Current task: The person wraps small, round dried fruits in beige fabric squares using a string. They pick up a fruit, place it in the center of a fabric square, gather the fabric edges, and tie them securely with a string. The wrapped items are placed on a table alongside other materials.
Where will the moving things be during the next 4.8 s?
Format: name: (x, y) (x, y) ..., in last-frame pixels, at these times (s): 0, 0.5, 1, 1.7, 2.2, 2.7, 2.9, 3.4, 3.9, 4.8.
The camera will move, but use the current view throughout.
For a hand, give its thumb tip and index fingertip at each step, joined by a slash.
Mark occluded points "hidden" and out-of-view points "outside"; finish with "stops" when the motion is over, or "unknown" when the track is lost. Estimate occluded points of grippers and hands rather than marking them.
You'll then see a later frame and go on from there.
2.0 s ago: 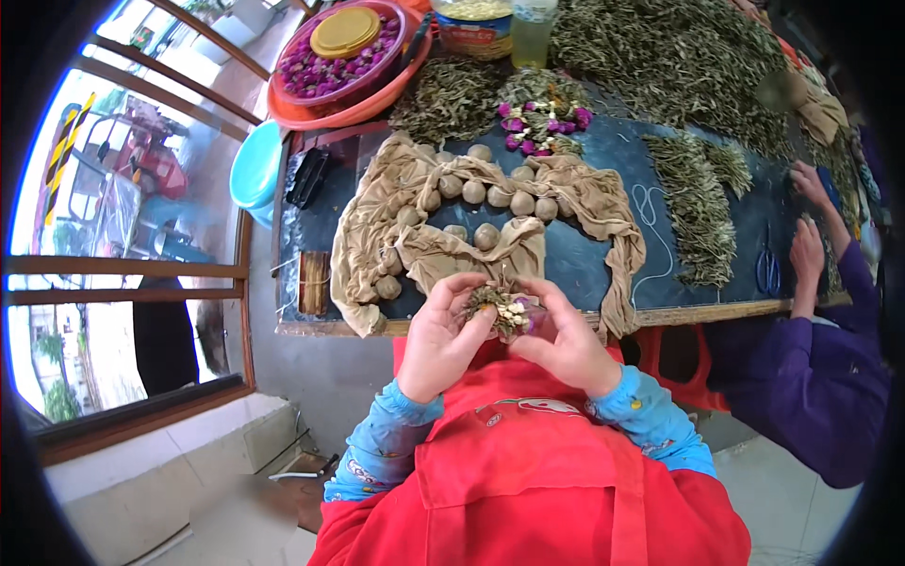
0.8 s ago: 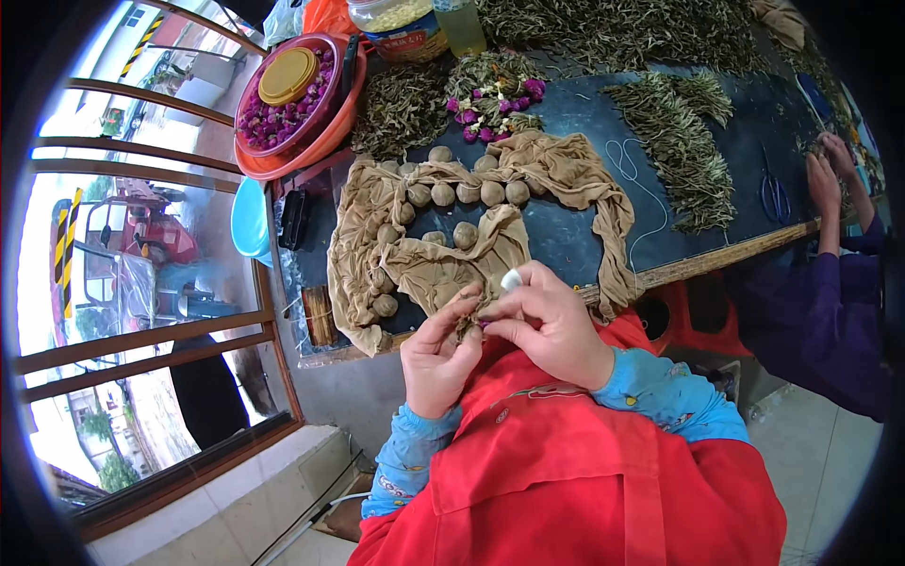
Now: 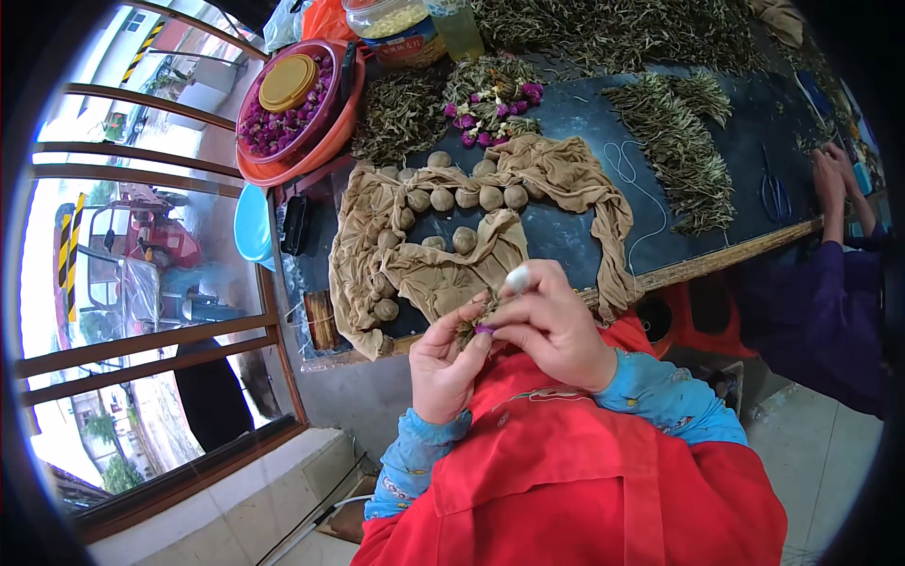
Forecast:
tea leaf bundle with flowers: (478, 320) (489, 324) (489, 326) (503, 307) (495, 278) (492, 270) hidden hidden hidden hidden
beige cloth with tied balls: (396, 246) (396, 246) (396, 246) (396, 246) (403, 263) (389, 240) (390, 237) (383, 241) stops
left hand: (483, 340)/(478, 305) (451, 300)/(482, 276) (466, 313)/(494, 288) (521, 362)/(529, 331) (469, 320)/(468, 304) (461, 249)/(456, 230) (488, 317)/(483, 295) (439, 226)/(483, 230) (421, 249)/(462, 240) (451, 302)/(470, 281)
right hand: (504, 331)/(499, 304) (499, 338)/(489, 292) (505, 333)/(479, 292) (510, 307)/(496, 282) (495, 277)/(493, 263) (491, 274)/(502, 238) (493, 293)/(491, 262) (478, 304)/(466, 285) (458, 274)/(442, 249) (479, 295)/(462, 261)

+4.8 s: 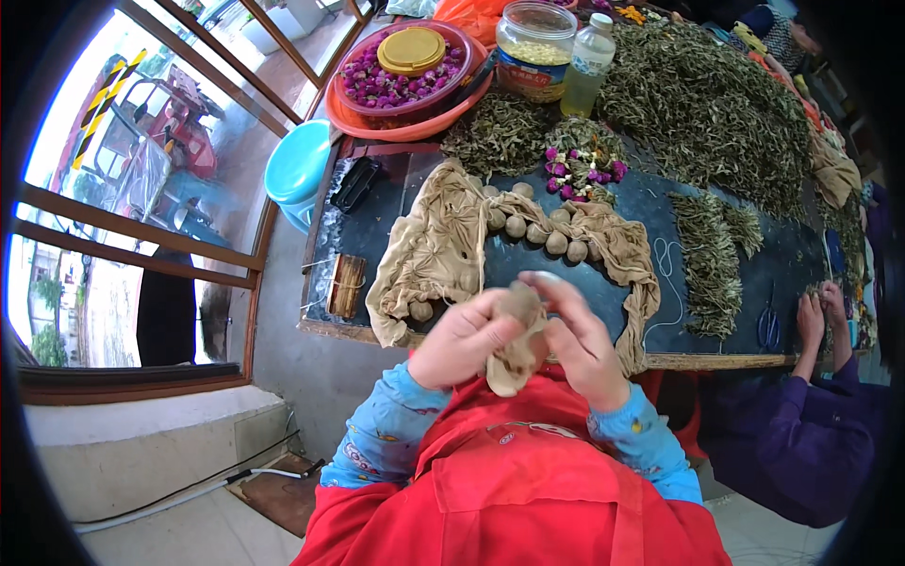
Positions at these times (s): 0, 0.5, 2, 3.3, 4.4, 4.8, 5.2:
beige cloth with tied balls: (436, 243) (436, 248) (432, 259) (427, 262) (437, 282) (444, 308) (452, 310)
left hand: (511, 320)/(527, 308) (503, 348)/(520, 352) (533, 366)/(539, 315) (520, 385)/(518, 382) (501, 406)/(498, 409) (508, 378)/(521, 397) (512, 373)/(527, 392)
right hand: (542, 323)/(534, 288) (507, 339)/(489, 303) (541, 360)/(533, 321) (541, 371)/(536, 352) (509, 381)/(508, 388) (520, 374)/(508, 378) (525, 371)/(513, 384)

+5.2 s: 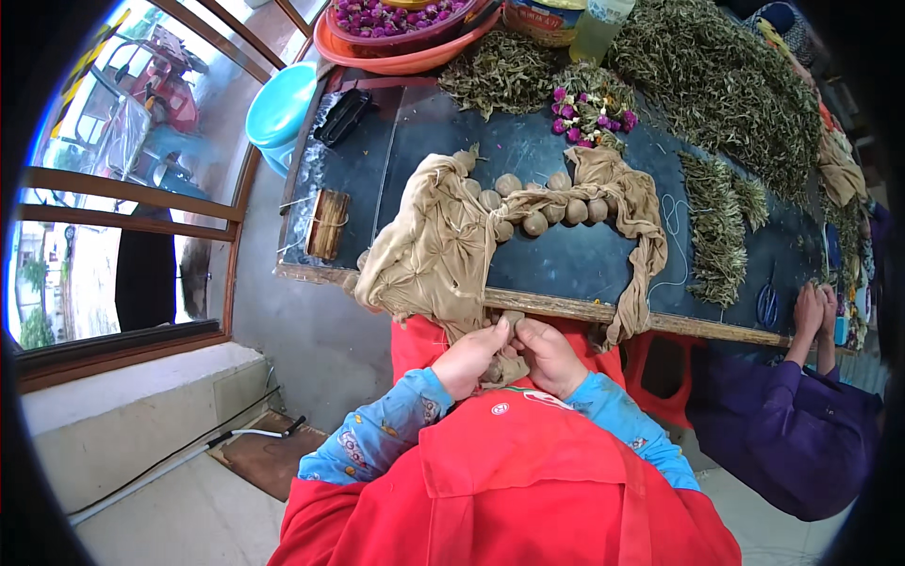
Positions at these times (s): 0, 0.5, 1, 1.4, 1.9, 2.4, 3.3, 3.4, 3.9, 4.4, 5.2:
beige cloth with tied balls: (441, 250) (440, 252) (440, 264) (443, 270) (443, 266) (442, 267) (443, 264) (444, 264) (443, 266) (440, 261) (439, 188)
left hand: (505, 321)/(520, 343) (509, 323)/(521, 351) (511, 321)/(525, 344) (513, 321)/(529, 342) (513, 320)/(531, 340) (506, 320)/(526, 341) (502, 321)/(522, 330) (502, 325)/(516, 331) (510, 325)/(515, 343) (490, 338)/(501, 347) (465, 275)/(476, 273)
right hand: (520, 320)/(506, 334) (521, 318)/(510, 335) (522, 317)/(510, 338) (520, 322)/(510, 340) (524, 319)/(510, 334) (529, 315)/(517, 340) (528, 309)/(505, 326) (526, 312)/(505, 327) (521, 306)/(495, 319) (518, 314)/(488, 324) (515, 324)/(506, 307)

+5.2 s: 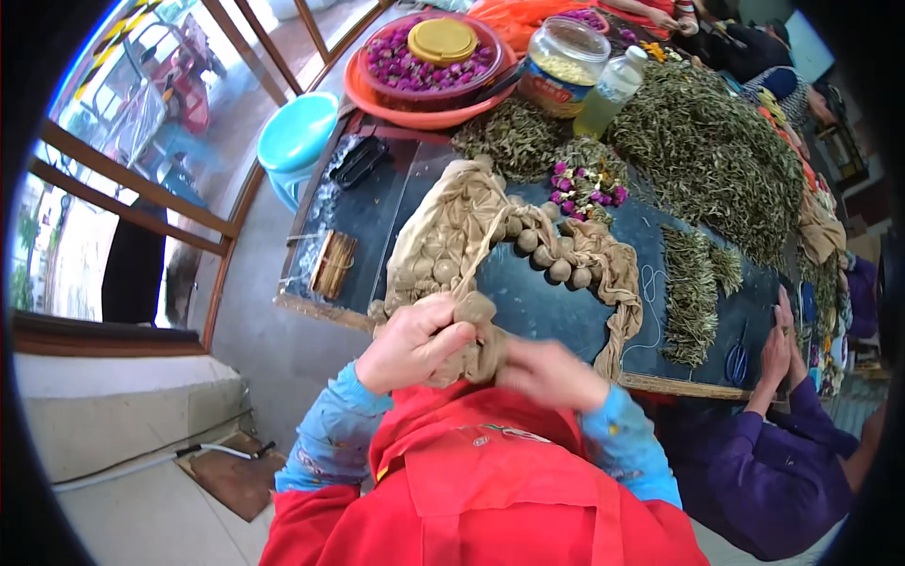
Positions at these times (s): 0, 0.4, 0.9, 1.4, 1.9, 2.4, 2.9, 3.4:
left hand: (462, 330)/(472, 329) (516, 367)/(502, 365) (503, 377)/(509, 374) (512, 390)/(511, 385) (496, 395)/(508, 376) (503, 386)/(507, 378) (514, 395)/(511, 390) (497, 391)/(506, 381)
right hand: (500, 376)/(493, 361) (537, 374)/(539, 329) (565, 375)/(527, 353) (565, 375)/(540, 353) (548, 390)/(535, 368) (565, 363)/(539, 371) (555, 385)/(524, 367) (555, 375)/(532, 365)

